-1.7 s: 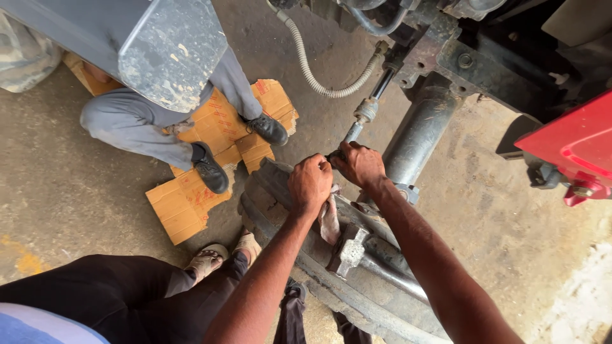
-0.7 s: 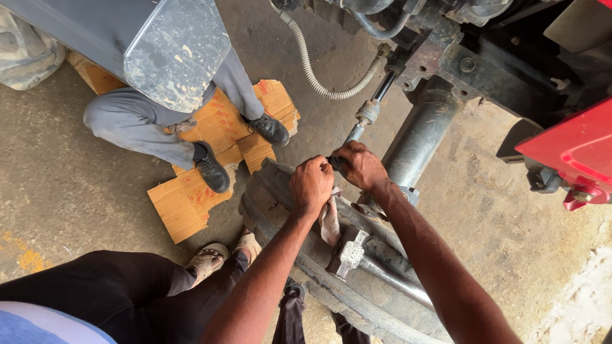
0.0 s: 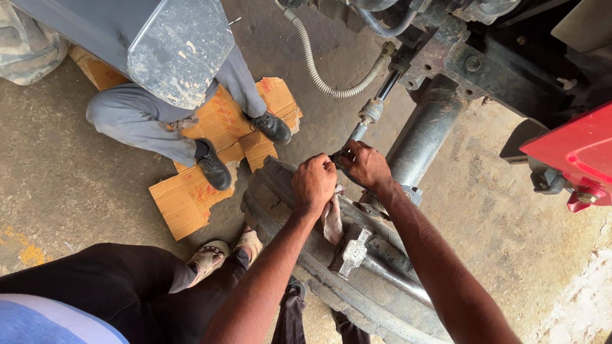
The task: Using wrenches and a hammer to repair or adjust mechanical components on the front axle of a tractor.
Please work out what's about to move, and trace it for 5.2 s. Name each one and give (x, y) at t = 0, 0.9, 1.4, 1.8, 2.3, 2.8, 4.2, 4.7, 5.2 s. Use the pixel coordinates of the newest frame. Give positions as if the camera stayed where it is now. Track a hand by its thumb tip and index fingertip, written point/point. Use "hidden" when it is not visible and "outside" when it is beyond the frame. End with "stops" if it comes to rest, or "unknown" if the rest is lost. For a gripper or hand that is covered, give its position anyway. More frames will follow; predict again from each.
dirty white rag: (332, 219) (332, 219) (332, 219) (332, 219) (515, 91) (501, 82) (389, 214) (411, 193) (401, 203)
left hand: (329, 163)/(328, 165) (328, 163)/(327, 165) (328, 163)/(327, 165) (335, 150)/(337, 151) (389, 143)/(388, 132) (355, 153)/(354, 145) (342, 154)/(343, 150) (329, 150)/(331, 145) (334, 146)/(336, 141)
right hand: (340, 158)/(347, 152) (334, 162)/(350, 151) (336, 160)/(350, 151) (348, 155)/(348, 155) (517, 110)/(524, 79) (490, 94)/(499, 84) (384, 172)/(385, 159) (341, 156)/(349, 153) (391, 188)/(419, 162)

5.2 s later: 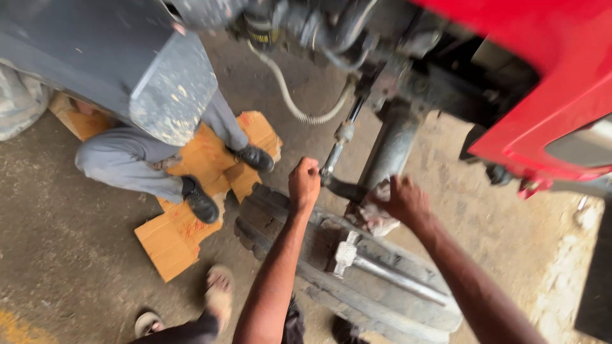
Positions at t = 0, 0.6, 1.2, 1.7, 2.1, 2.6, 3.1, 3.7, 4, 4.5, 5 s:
dirty white rag: (378, 212) (342, 269) outside outside outside (382, 289) (253, 203) (368, 164) (390, 272) (279, 128) (231, 193)
left hand: (313, 168)/(314, 164) (360, 316)/(346, 283) unknown
right hand: (367, 199)/(387, 174) (353, 315)/(351, 280) unknown

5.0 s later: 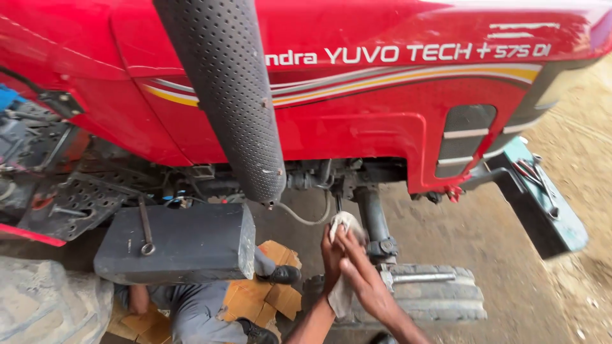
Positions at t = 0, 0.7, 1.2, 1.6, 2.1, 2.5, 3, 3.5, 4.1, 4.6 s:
dirty white rag: (344, 250) (366, 248) (389, 276) (385, 279) (405, 313) (394, 289) (374, 274) (386, 306) (382, 317) (388, 322)
left hand: (343, 228)/(351, 235) (362, 235)/(358, 225) (350, 281)/(342, 275) (360, 284)/(348, 273) (373, 296)/(379, 293) (407, 300)/(401, 298) (401, 285)/(379, 269) (379, 300)/(378, 292) (367, 306)/(369, 308) (377, 313)/(387, 316)
right hand: (343, 264)/(342, 237) (375, 251)/(365, 245) (399, 237)/(392, 240) (391, 300)/(362, 282) (404, 299)/(379, 269) (385, 256)/(370, 255) (377, 297)/(368, 287) (390, 269)/(383, 270) (412, 286)/(406, 275) (405, 293)/(400, 278)

